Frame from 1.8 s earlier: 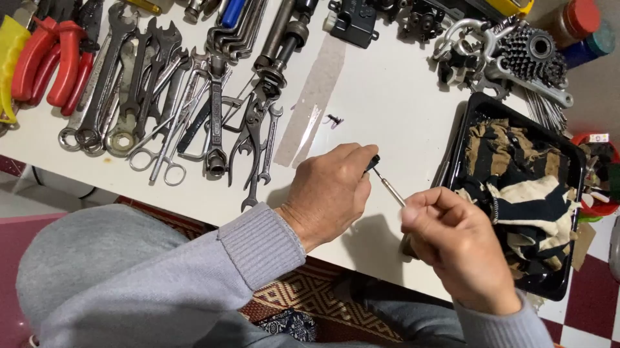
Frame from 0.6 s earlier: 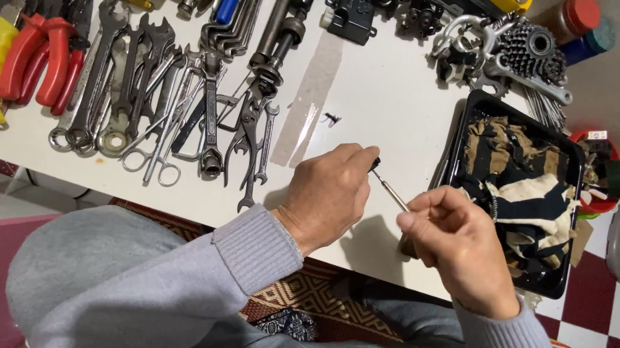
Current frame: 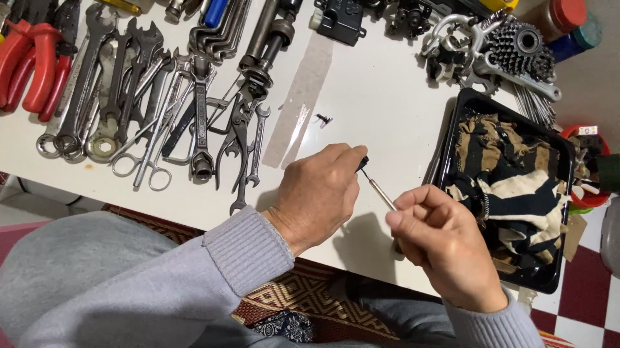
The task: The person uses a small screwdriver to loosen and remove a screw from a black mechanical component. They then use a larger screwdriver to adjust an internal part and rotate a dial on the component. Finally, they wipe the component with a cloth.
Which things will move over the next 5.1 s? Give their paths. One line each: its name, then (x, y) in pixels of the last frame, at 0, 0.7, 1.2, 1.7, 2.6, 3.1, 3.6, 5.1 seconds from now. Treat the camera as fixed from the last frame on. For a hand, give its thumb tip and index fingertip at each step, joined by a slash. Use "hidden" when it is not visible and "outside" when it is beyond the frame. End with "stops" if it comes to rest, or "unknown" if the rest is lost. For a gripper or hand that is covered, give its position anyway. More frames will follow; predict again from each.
small clear-handled screwdriver: (387, 201) (391, 200) (386, 196) (384, 191) (401, 191) (405, 196) (405, 200) (391, 191)
left hand: (349, 173)/(365, 150) (351, 175)/(366, 148) (346, 167)/(363, 146) (343, 165)/(359, 144) (352, 159)/(357, 131) (356, 166)/(355, 142) (359, 172)/(358, 145) (357, 161)/(356, 139)
right hand: (389, 216)/(400, 213) (391, 217)/(398, 208) (392, 208)/(386, 203) (387, 205)/(390, 196) (404, 204)/(400, 196) (405, 208)/(406, 198) (403, 207)/(407, 199) (393, 202)/(395, 193)

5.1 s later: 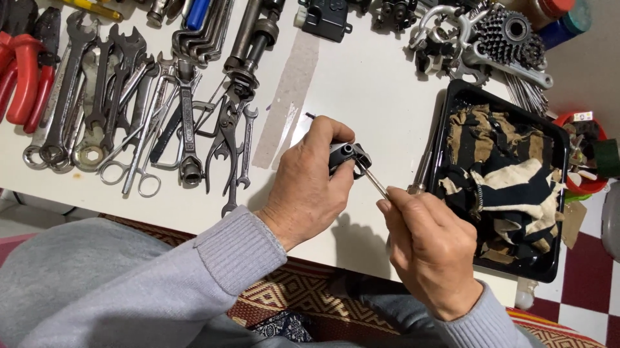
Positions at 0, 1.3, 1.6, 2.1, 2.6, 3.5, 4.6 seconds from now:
right hand: (385, 201)/(387, 193) (391, 204)/(391, 188) (394, 193)/(390, 207) (389, 208)/(387, 207) (386, 201)/(386, 196) (393, 197)/(388, 208) (386, 208)/(389, 194)

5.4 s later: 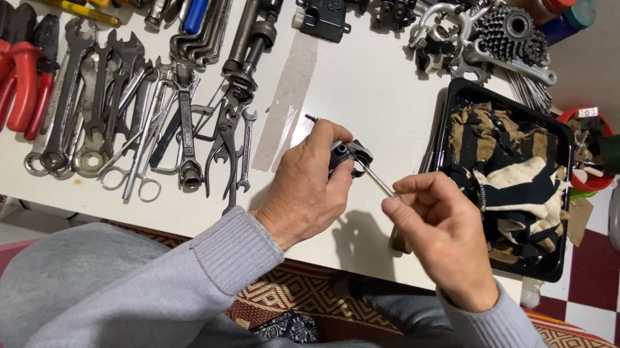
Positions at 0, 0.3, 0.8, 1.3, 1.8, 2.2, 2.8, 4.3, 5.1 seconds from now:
right hand: (388, 205)/(395, 192) (387, 204)/(391, 200) (385, 199)/(395, 191) (394, 192)/(389, 197) (389, 201)/(385, 206) (382, 202)/(388, 196) (390, 190)/(388, 208) (390, 201)/(393, 195) (391, 189)/(390, 205)

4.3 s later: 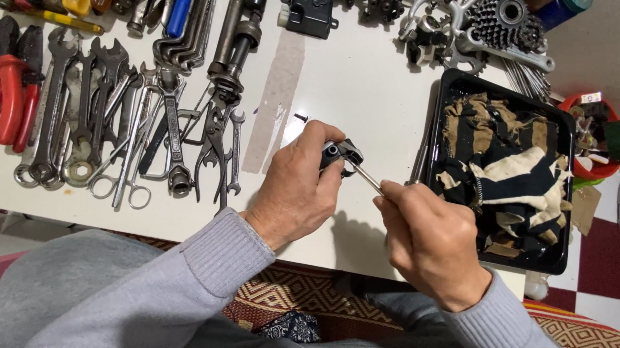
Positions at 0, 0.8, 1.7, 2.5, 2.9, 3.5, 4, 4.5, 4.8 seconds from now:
small clear-handled screwdriver: (377, 188) (373, 183) (393, 187) (391, 188) (380, 186) (382, 186) (376, 183) (374, 182) (370, 183)
left hand: (338, 161)/(338, 141) (336, 159)/(335, 138) (348, 156)/(349, 133) (347, 160)/(340, 125) (342, 161)/(342, 132) (338, 160)/(344, 138) (337, 159)/(344, 139) (339, 159)/(342, 138) (334, 162)/(337, 143)
right hand: (382, 198)/(384, 192) (383, 186)/(382, 202) (390, 195)/(391, 178) (388, 194)/(388, 175) (387, 199)/(384, 186) (389, 198)/(386, 187) (384, 191)/(376, 203) (376, 192)/(379, 181) (376, 190)/(370, 200)

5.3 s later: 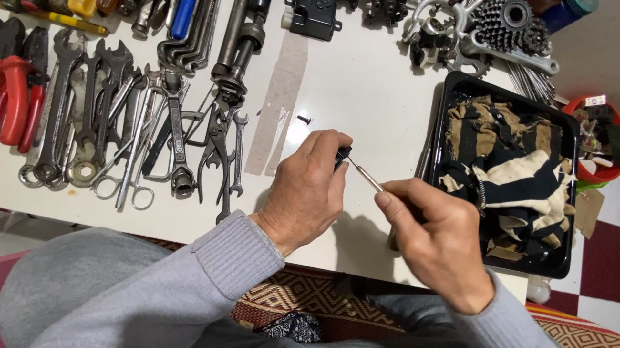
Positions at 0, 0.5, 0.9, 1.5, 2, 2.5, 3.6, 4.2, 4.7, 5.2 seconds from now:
black bicycle shifter component: (342, 156) (330, 156) (354, 175) (361, 178) (360, 160) (362, 160) (359, 160) (357, 158) (363, 157) (366, 153)
small clear-handled screwdriver: (378, 188) (408, 170) (402, 188) (408, 188) (403, 195) (406, 204) (397, 197) (397, 198) (396, 195) (388, 194)
left hand: (340, 165)/(346, 146) (342, 157)/(336, 129) (361, 165)/(365, 144) (367, 180)/(373, 158) (361, 165)/(356, 149) (361, 168)/(356, 152) (360, 166)/(355, 152) (359, 163)/(361, 146) (361, 165)/(365, 141) (354, 163)/(365, 144)
right hand: (380, 197)/(376, 197) (409, 183)/(405, 184) (369, 203)/(379, 192) (371, 208)/(383, 189) (403, 208)/(395, 189) (395, 209)/(399, 187) (393, 207)/(396, 187) (392, 205)/(396, 187) (393, 209)/(399, 195) (390, 206)/(386, 205)

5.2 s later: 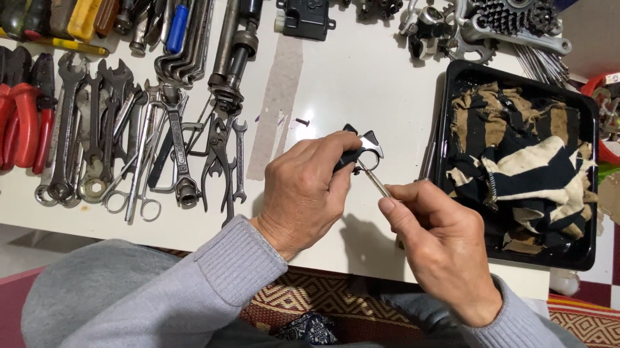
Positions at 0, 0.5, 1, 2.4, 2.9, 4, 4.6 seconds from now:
black bicycle shifter component: (357, 152) (357, 148) (355, 146) (352, 141) stops
small clear-handled screwdriver: (384, 191) (380, 187) (379, 192) (372, 187) (371, 184) stops
left hand: (347, 162)/(355, 142) (347, 157)/(355, 141) (335, 159)/(344, 121) (332, 156)/(348, 128) (329, 155)/(347, 128) stops
right hand: (386, 205)/(383, 203) (388, 193)/(385, 203) (378, 205)/(382, 202) (376, 201)/(374, 194) (379, 189)/(379, 202) (378, 191)/(376, 208) (385, 182)/(369, 194)

